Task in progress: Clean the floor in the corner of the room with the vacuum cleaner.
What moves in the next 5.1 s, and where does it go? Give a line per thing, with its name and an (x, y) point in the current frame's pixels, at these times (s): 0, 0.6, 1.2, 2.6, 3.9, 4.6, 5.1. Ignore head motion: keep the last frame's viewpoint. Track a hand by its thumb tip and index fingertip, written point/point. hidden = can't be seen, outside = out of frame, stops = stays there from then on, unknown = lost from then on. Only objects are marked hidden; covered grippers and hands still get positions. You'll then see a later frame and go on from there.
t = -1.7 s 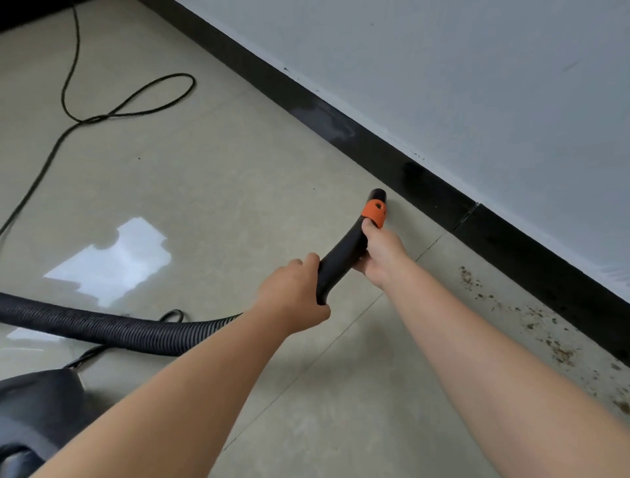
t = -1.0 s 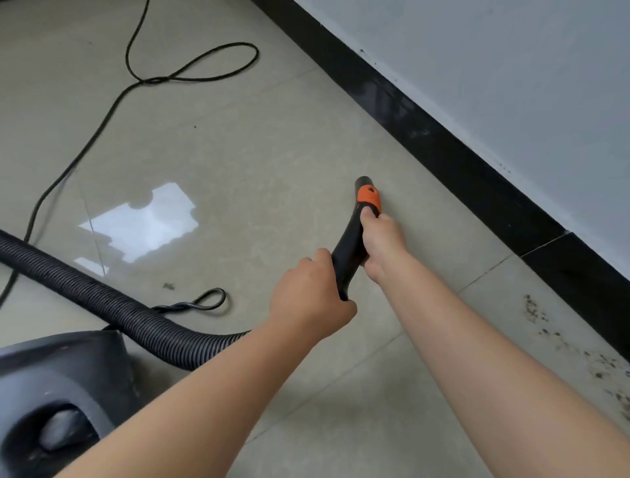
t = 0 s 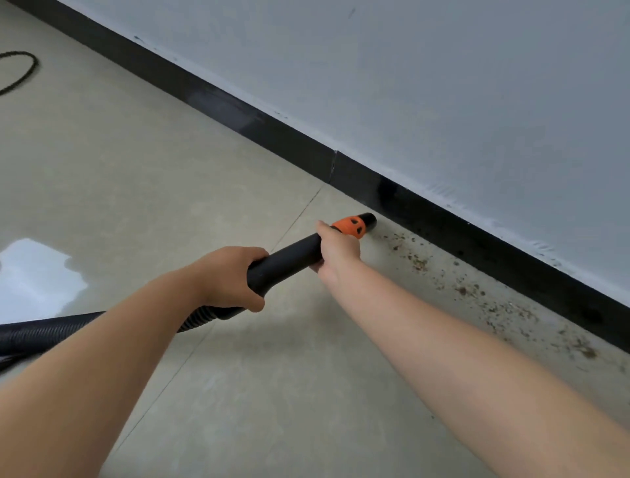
black vacuum hose with orange-collared handle: (289, 260) (261, 269) (278, 249) (227, 205) (268, 244) (267, 229) (321, 262)
left hand: (261, 302)/(271, 279) (229, 282)/(225, 269) (246, 269)/(244, 255) (202, 235)/(193, 220) (239, 260)/(234, 244) (244, 252)/(236, 238) (295, 275)/(290, 261)
right hand: (310, 225)/(328, 237) (282, 247)/(301, 256) (292, 230)/(300, 233) (229, 181)/(234, 185) (286, 219)/(297, 225) (281, 202)/(290, 209) (342, 240)/(349, 247)

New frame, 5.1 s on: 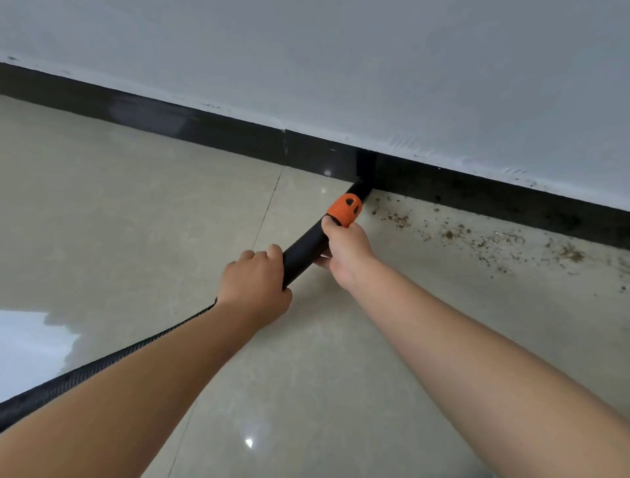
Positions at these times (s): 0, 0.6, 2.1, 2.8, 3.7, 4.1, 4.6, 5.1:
black vacuum hose with orange-collared handle: (304, 251) (306, 279) (254, 278) (326, 249) (355, 269) (376, 268) (401, 268) (444, 268)
left hand: (282, 274)/(273, 262) (295, 309)/(278, 287) (228, 308)/(219, 297) (308, 277)/(299, 269) (348, 327)/(332, 283) (367, 322)/(353, 286) (388, 319)/(379, 280) (429, 309)/(421, 277)
right hand: (319, 221)/(328, 225) (327, 239)/(336, 241) (270, 251)/(282, 247) (340, 219)/(340, 223) (374, 240)/(370, 233) (394, 240)/(389, 235) (419, 241)/(414, 237) (463, 247)/(459, 242)

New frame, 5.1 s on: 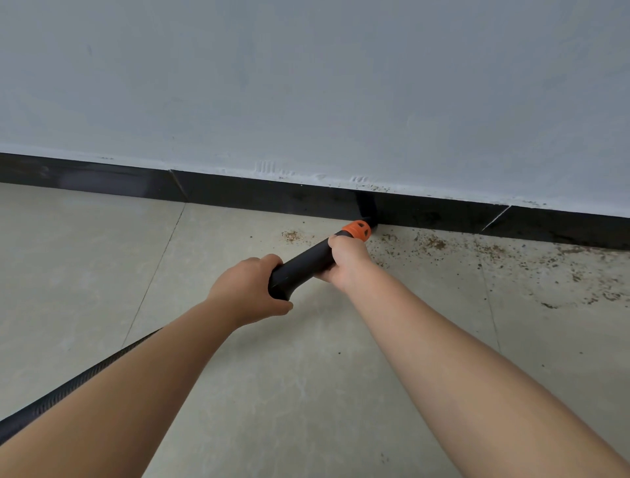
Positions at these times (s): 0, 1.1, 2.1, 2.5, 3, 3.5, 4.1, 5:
black vacuum hose with orange-collared handle: (306, 264) (410, 266) (384, 244) (188, 268) (136, 295) (199, 264) (290, 254) (434, 257)
left hand: (288, 299)/(283, 273) (398, 293)/(382, 265) (368, 259)/(356, 239) (170, 287)/(153, 277) (113, 316)/(99, 308) (180, 283)/(168, 273) (272, 267)/(261, 254) (412, 268)/(401, 252)
right hand: (321, 245)/(326, 243) (422, 250)/(428, 251) (404, 222)/(411, 233) (211, 240)/(235, 249) (152, 264)/(179, 271) (213, 240)/(222, 242) (302, 235)/(309, 240) (441, 238)/(444, 245)

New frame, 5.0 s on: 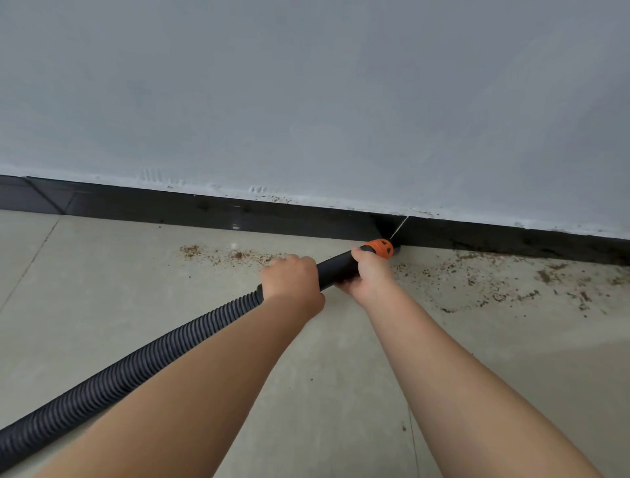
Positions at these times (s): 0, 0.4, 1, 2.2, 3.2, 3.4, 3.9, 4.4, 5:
black vacuum hose with orange-collared handle: (336, 269) (288, 263) outside (300, 268) outside outside outside (1, 280) (26, 325)
left hand: (311, 282)/(302, 265) (272, 275)/(264, 263) outside (273, 278)/(268, 260) outside outside outside outside outside
right hand: (343, 249)/(350, 256) (306, 239)/(313, 251) (2, 268)/(44, 272) (307, 249)/(316, 256) outside outside outside outside/(22, 264) (47, 285)/(72, 301)

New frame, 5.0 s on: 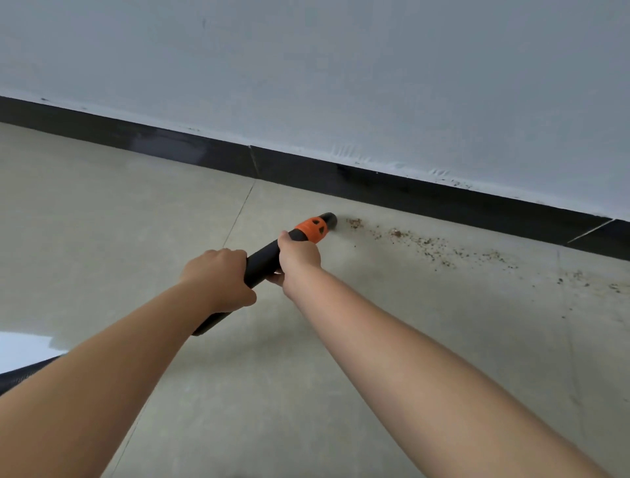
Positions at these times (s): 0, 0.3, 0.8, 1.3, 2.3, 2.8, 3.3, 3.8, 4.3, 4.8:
black vacuum hose with orange-collared handle: (263, 262) (265, 290) (310, 292) (324, 260) (341, 280) (359, 258) (339, 287) (351, 273) (342, 275) (322, 309)
left hand: (246, 287)/(241, 272) (248, 325)/(243, 309) (302, 333)/(294, 318) (318, 299)/(309, 287) (328, 316)/(321, 302) (349, 293)/(343, 282) (328, 322)/(323, 305) (342, 299)/(330, 286) (318, 312)/(308, 287) (302, 354)/(301, 325)
right hand: (278, 234)/(284, 249) (277, 255)/(282, 270) (319, 258)/(320, 266) (325, 233)/(327, 241) (356, 249)/(360, 261) (366, 226)/(365, 238) (357, 253)/(360, 269) (372, 240)/(373, 251) (361, 239)/(369, 252) (346, 278)/(367, 283)

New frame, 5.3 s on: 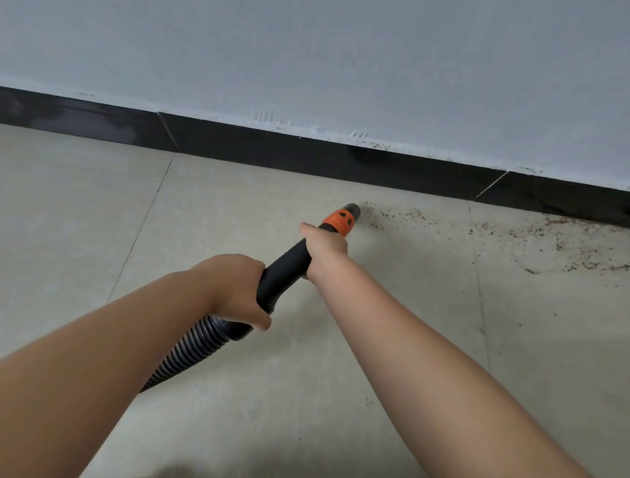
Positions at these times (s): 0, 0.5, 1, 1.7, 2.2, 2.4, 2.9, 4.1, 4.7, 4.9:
black vacuum hose with orange-collared handle: (285, 270) (299, 242) (292, 260) (274, 250) (172, 285) (233, 262) (308, 245) (343, 221) (287, 235) (330, 232)
left hand: (270, 319)/(263, 296) (288, 288)/(284, 268) (269, 317)/(272, 291) (253, 297)/(261, 273) (125, 338)/(148, 314) (195, 306)/(211, 280) (293, 269)/(286, 238) (319, 247)/(320, 221) (256, 263)/(265, 233) (302, 259)/(306, 230)
right hand: (296, 229)/(316, 242) (310, 204)/(327, 216) (312, 226)/(326, 240) (296, 210)/(315, 227) (204, 243)/(234, 263) (260, 223)/(280, 244) (338, 210)/(349, 230) (368, 193)/(375, 209) (315, 209)/(327, 227) (354, 208)/(362, 220)

